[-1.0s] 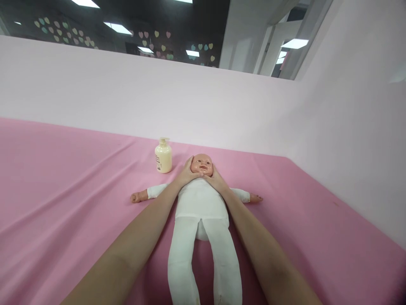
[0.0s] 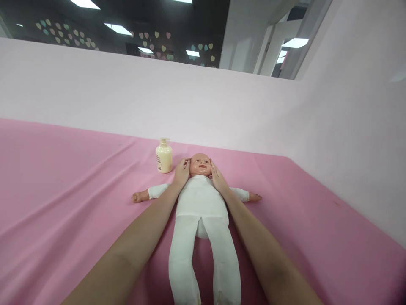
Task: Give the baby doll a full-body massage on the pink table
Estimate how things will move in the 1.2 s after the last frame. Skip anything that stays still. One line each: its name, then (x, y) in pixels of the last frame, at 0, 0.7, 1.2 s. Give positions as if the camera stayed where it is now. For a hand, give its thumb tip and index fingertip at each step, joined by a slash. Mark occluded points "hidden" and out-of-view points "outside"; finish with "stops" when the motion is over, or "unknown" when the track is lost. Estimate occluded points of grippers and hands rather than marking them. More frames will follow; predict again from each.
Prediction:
left hand: (189, 160)/(191, 158) (204, 171)/(192, 154) (203, 174)/(193, 154)

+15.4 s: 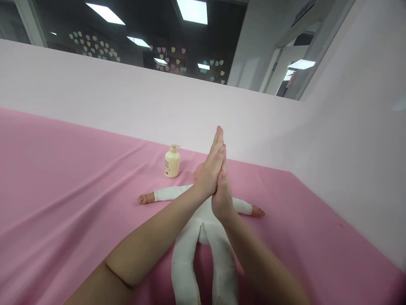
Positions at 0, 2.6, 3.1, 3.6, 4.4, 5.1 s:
baby doll in white outfit: (203, 211) (203, 214) (203, 221) (206, 218) (202, 219) (203, 215)
left hand: (226, 144)/(228, 127) (226, 207)/(228, 200) (220, 205)/(224, 200) (216, 200)/(221, 193) (212, 211)/(218, 201) (212, 212)/(216, 216)

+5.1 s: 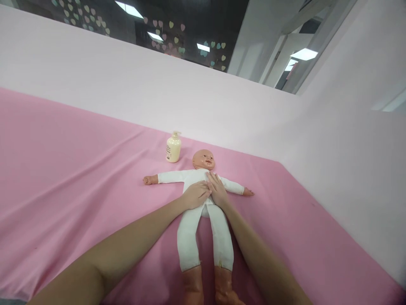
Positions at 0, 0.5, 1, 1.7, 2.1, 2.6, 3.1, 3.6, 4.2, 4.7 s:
left hand: (211, 191)/(214, 195) (202, 181)/(204, 174) (206, 184)/(210, 180) (206, 192)/(213, 187) (204, 189)/(205, 197) (202, 180)/(207, 175) (196, 177)/(196, 170) (204, 189)/(210, 188) (197, 179)/(199, 171) (177, 172)/(174, 171)
right hand: (208, 180)/(206, 172) (202, 190)/(208, 178) (201, 195)/(201, 205) (201, 185)/(194, 182) (206, 180)/(205, 172) (202, 189)/(196, 182) (214, 180)/(213, 196) (205, 183)/(201, 173) (207, 182)/(209, 172) (228, 182)/(235, 178)

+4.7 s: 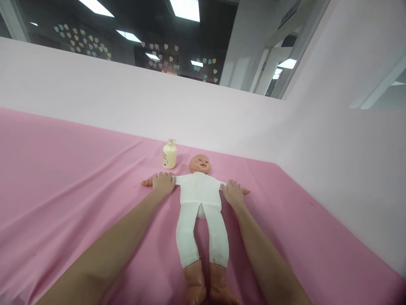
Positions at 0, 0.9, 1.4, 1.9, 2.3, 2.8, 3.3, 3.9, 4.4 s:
left hand: (173, 176)/(171, 176) (184, 181)/(183, 176) (184, 182)/(182, 176) (213, 209)/(218, 199) (230, 266)/(234, 246) outside/(239, 296) unknown
right hand: (224, 184)/(230, 180) (159, 270)/(152, 256) (197, 188)/(195, 180) (215, 176)/(211, 176) (214, 176)/(211, 177) (188, 201)/(181, 197) (184, 210)/(178, 213) (214, 183)/(214, 178) (233, 184)/(234, 183)

